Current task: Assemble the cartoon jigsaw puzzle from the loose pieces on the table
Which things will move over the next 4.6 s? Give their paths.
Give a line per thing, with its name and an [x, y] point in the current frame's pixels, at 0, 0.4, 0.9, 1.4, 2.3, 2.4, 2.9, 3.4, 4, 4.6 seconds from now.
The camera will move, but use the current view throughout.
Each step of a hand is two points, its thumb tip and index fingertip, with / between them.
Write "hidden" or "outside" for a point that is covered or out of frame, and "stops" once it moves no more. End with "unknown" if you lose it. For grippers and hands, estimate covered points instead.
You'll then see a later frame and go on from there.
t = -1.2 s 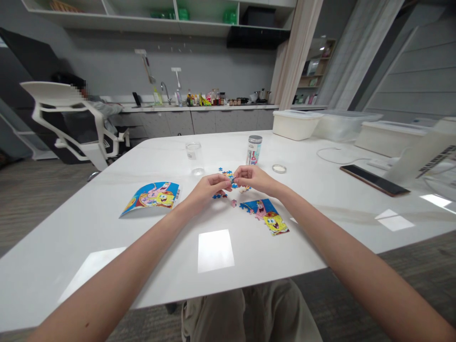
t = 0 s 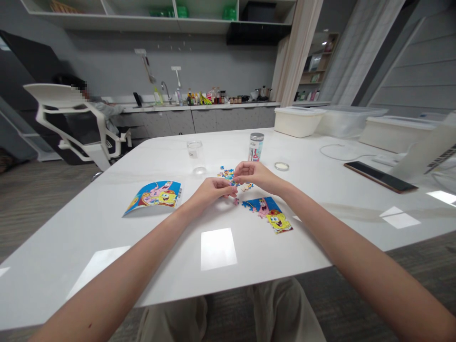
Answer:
blue and pink puzzle piece: [234, 189] [234, 186] [234, 185] [232, 182] [232, 182] [233, 182] [234, 183] [236, 185] [262, 224] hidden
blue patterned puzzle piece: [234, 180] [236, 177] [237, 176] [236, 188] [240, 181] [240, 180] [241, 180] [242, 181] [248, 179] [246, 186]
left hand: [239, 189]/[236, 191] [239, 187]/[236, 189] [238, 187]/[235, 190] [237, 183]/[233, 188] [235, 185]/[231, 182] [236, 186]/[232, 181] [238, 189]/[235, 182] [238, 189]/[236, 183] [260, 222]/[262, 221] [264, 236]/[268, 237]
right hand: [234, 182]/[237, 176] [236, 181]/[238, 173] [236, 180]/[237, 176] [236, 195]/[236, 185] [239, 186]/[241, 175] [239, 185]/[242, 174] [241, 185]/[242, 175] [241, 188]/[243, 177] [248, 179]/[248, 177] [246, 185]/[246, 184]

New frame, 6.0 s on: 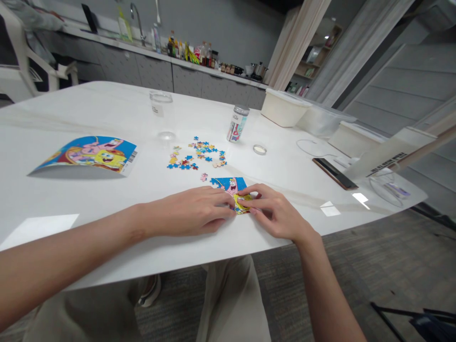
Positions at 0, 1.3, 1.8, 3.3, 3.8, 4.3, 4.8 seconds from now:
left hand: [222, 220]/[234, 223] [202, 175]/[203, 178] [205, 179]/[205, 178] [199, 172]/[204, 174] [181, 162]/[184, 152] [184, 163]/[187, 155] [185, 169]/[186, 160]
right hand: [252, 210]/[233, 207] [223, 154]/[217, 153] [229, 162]/[222, 159] [222, 161]/[218, 156] [223, 161]/[215, 159] [221, 161]/[213, 161] [220, 164]/[213, 164]

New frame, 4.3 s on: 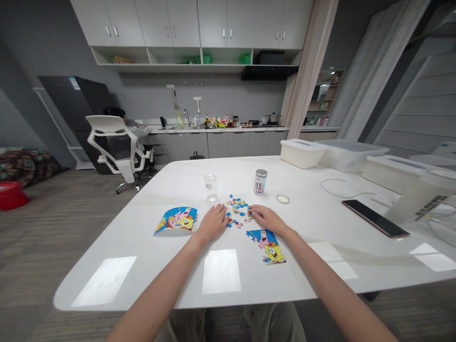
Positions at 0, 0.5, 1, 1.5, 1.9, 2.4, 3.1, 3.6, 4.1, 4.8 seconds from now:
left hand: [227, 217]/[228, 209] [228, 222]/[227, 214] [229, 222]/[228, 215] [230, 221]/[229, 215] [218, 213]/[220, 213] [218, 214]/[222, 215] [218, 215]/[222, 214] [217, 216]/[226, 214] [217, 218]/[227, 215] [221, 217]/[229, 218]

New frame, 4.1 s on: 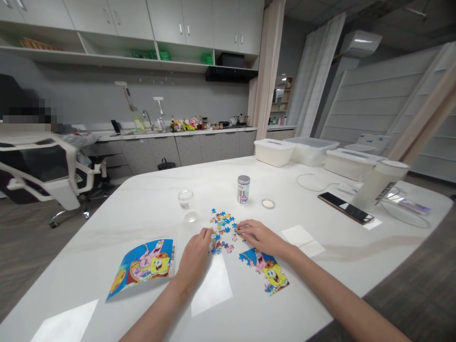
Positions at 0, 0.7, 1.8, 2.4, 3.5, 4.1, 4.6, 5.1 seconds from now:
left hand: [201, 245]/[213, 237] [205, 244]/[216, 241] [203, 246]/[213, 243] [198, 241]/[209, 238] [204, 246]/[213, 243] [214, 260]/[208, 247] unknown
right hand: [243, 235]/[235, 235] [242, 239]/[234, 240] [242, 240]/[234, 243] [246, 235]/[239, 235] [247, 233]/[240, 232] [246, 236]/[239, 238] [245, 237]/[238, 238] [236, 250]/[227, 248]

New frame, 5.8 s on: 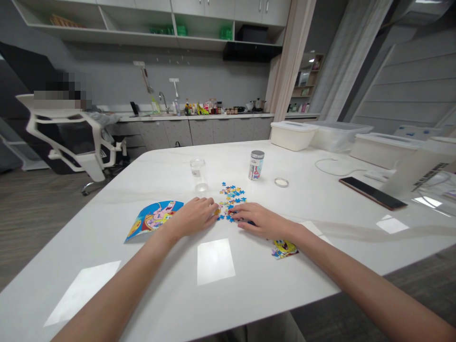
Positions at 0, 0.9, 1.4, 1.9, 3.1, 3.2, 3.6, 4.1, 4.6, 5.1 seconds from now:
red patterned puzzle piece: [232, 213] [253, 202] [251, 199] [252, 200] [249, 202] [249, 201] [250, 199] [252, 200] [251, 200] hidden
right hand: [238, 225]/[230, 221] [254, 202]/[250, 202] [255, 203]/[249, 205] [254, 201]/[249, 206] [252, 207]/[246, 211] [253, 205]/[247, 210] [257, 201]/[250, 201] [255, 201]/[252, 203] stops

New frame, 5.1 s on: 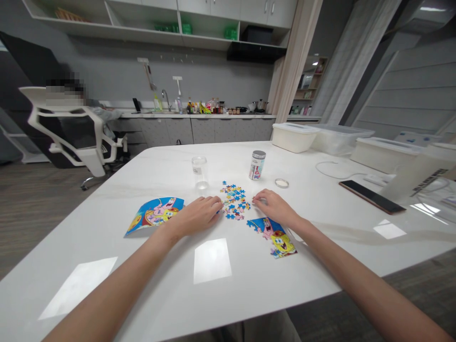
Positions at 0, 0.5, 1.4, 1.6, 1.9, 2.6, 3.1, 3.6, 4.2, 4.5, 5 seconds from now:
yellow patterned puzzle piece: [222, 209] [226, 208] [225, 203] [226, 202] [229, 205] [234, 212] [235, 212] [234, 211] [236, 214] [235, 213] [233, 211]
left hand: [219, 213]/[222, 212] [226, 216]/[226, 216] [227, 207]/[223, 205] [228, 207]/[227, 205] [231, 211]/[231, 208] [238, 219]/[236, 214] [240, 217]/[236, 215] [241, 213]/[236, 216] [240, 220]/[236, 216] [239, 217]/[236, 214] [238, 214]/[235, 212]
right hand: [255, 200]/[253, 203] [255, 200]/[253, 205] [253, 201]/[250, 205] [252, 203]/[248, 206] [243, 214]/[238, 208] [242, 215]/[239, 210] [243, 212]/[241, 215] [241, 215]/[240, 217] [242, 217]/[245, 221] [240, 217]/[241, 214] [239, 221]/[239, 216]

